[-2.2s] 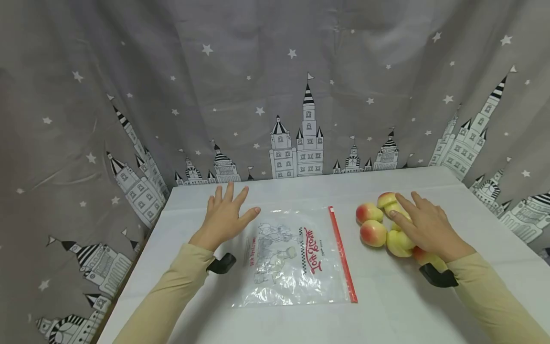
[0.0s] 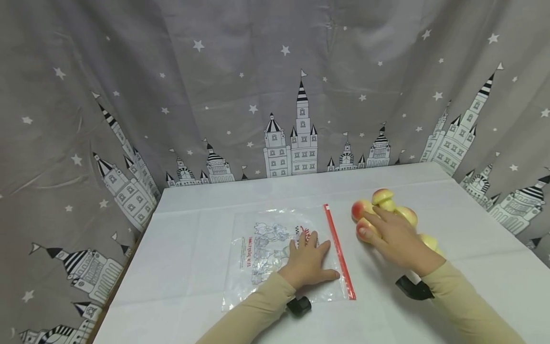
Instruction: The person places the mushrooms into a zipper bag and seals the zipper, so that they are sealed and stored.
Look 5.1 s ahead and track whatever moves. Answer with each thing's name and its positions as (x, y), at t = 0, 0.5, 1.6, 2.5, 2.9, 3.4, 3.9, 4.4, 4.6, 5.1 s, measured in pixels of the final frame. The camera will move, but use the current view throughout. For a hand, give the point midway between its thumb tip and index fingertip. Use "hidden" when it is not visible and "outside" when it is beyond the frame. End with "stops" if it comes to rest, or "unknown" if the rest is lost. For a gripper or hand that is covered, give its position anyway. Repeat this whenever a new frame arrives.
left hand: (323, 257) (322, 257) (318, 255) (313, 254) (312, 253) (313, 252) (313, 249) (316, 245) (315, 245) (313, 239)
right hand: (349, 220) (344, 228) (335, 252) (333, 254) (328, 254) (319, 256) (320, 258) (317, 257) (317, 254) (320, 259)

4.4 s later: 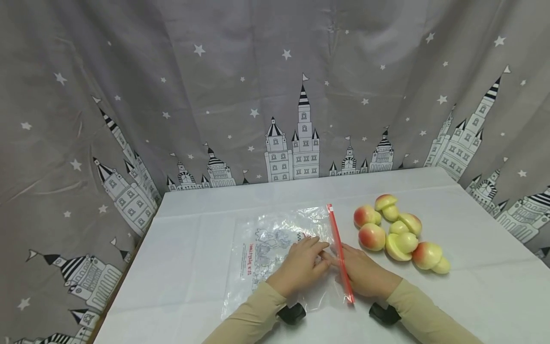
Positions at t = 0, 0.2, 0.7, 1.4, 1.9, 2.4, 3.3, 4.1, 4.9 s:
yellow toy mushroom with red cap: (372, 237) (372, 237) (372, 237) (372, 237) (371, 237) (370, 236) (369, 236) (363, 229) (340, 233)
left hand: (317, 252) (317, 251) (314, 245) (312, 244) stops
right hand: (319, 263) (318, 261) (321, 266) (326, 252) (349, 228) (352, 233) (353, 237) (348, 228) (325, 231)

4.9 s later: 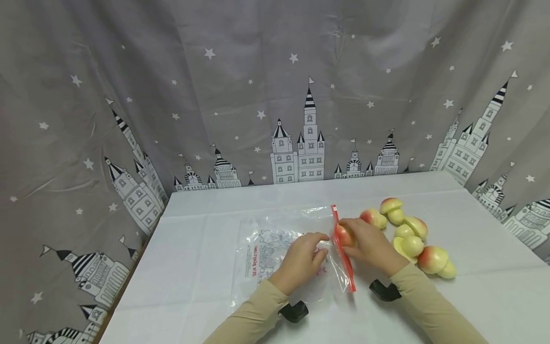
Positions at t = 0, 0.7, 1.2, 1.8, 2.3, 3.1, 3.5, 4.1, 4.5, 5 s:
yellow toy mushroom with red cap: (345, 236) (332, 241) (325, 244) hidden hidden hidden hidden hidden hidden hidden
right hand: (330, 234) (321, 240) (313, 238) (312, 250) unknown

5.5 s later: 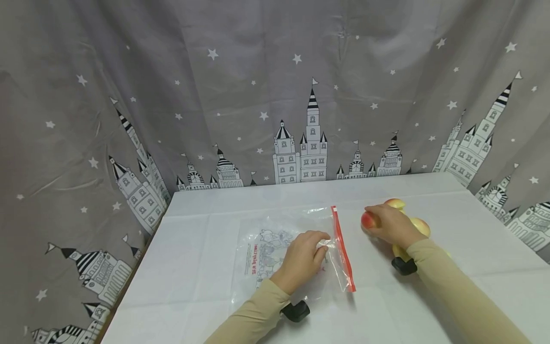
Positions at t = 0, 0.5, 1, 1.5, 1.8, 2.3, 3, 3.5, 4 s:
yellow toy mushroom with red cap: (373, 222) (373, 222) (373, 222) (370, 221) (362, 222) (353, 230) (344, 241) (337, 246) (329, 248)
right hand: (355, 218) (356, 218) (356, 218) (353, 217) (347, 221) (338, 228) (330, 239) (325, 244) (318, 246)

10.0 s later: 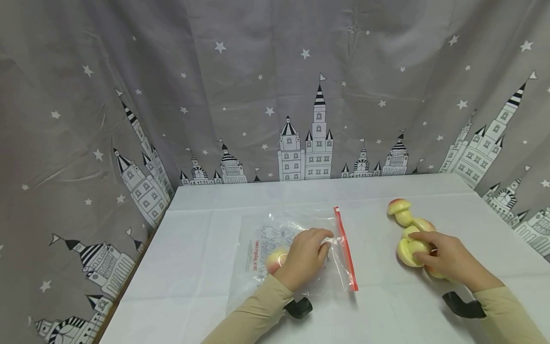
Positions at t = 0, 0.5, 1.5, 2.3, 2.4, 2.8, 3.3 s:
yellow toy mushroom with red cap: (413, 250) (413, 248) (385, 242) (363, 238) (361, 237) (353, 238) (345, 238)
right hand: (401, 246) (400, 245) (372, 237) (353, 234) (351, 233) (343, 233) (337, 233)

